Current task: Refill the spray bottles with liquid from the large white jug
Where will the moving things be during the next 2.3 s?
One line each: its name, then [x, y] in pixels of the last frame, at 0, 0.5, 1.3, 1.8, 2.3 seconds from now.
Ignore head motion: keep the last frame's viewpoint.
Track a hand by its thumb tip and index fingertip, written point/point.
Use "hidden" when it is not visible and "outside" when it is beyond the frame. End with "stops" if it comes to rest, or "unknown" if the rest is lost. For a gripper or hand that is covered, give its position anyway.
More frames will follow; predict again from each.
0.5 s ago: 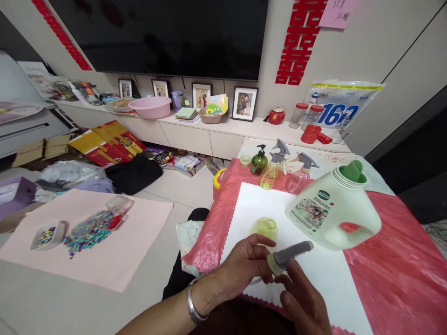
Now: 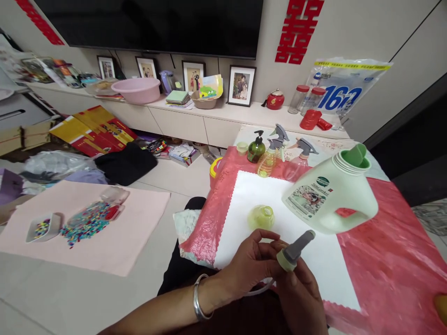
gray spray head with pale green trigger: [295, 250] [392, 242] [282, 203] [279, 208] [276, 207]
left hand: [291, 270]/[277, 242] [258, 222]/[260, 208] [271, 214]/[271, 208] [271, 216]/[272, 208] [268, 216]/[269, 205]
right hand: [284, 271]/[280, 248] [346, 242]/[357, 221] [269, 211]/[270, 203] [267, 216]/[269, 207] [265, 215]/[267, 208]

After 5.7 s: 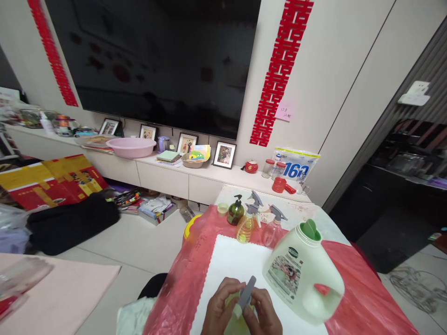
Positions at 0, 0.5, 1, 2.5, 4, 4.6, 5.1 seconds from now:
left hand: [238, 301]/[245, 290] [243, 302]/[247, 293] [243, 298]/[249, 294] [242, 296]/[242, 289] [241, 293]/[239, 292] [239, 296]/[238, 282] outside/[239, 284]

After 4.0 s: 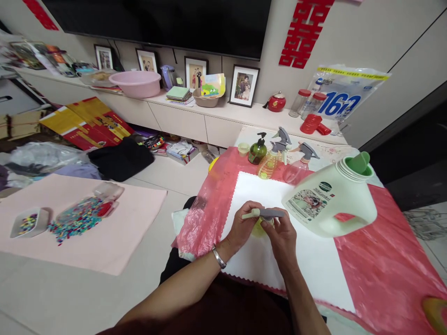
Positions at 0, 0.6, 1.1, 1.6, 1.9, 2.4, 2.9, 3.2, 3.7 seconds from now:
round yellow-green spray bottle: [259, 227] [257, 227] [255, 225] [258, 225] [276, 222] [336, 250] [420, 243] [372, 208] [358, 196]
gray spray head with pale green trigger: [267, 214] [267, 213] [270, 211] [272, 211] [311, 206] [416, 240] outside [407, 197] [379, 183]
left hand: [264, 213]/[261, 212] [262, 214]/[261, 205] [260, 236]/[261, 207] [269, 246]/[259, 207] [269, 245]/[259, 207] [256, 234]/[262, 215] [259, 234]/[266, 222] stops
right hand: [263, 221]/[266, 212] [261, 221]/[264, 210] [264, 220]/[264, 211] [266, 218]/[269, 210] [301, 213]/[302, 203] [393, 247]/[385, 230] outside [402, 195]/[398, 198] [374, 182]/[372, 183]

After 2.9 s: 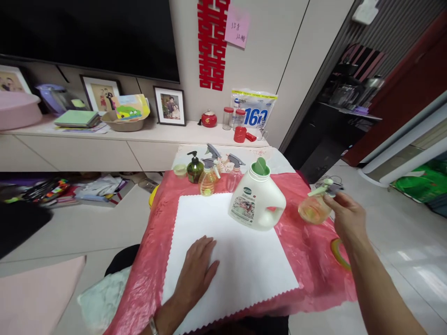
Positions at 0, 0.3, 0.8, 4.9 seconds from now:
round yellow-green spray bottle: [314, 209] [292, 191] [283, 184] [274, 182]
gray spray head with pale green trigger: [328, 188] [305, 177] [291, 171] [287, 172]
right hand: [322, 193]/[333, 204] [302, 177]/[301, 179] [287, 172]/[287, 172] unknown

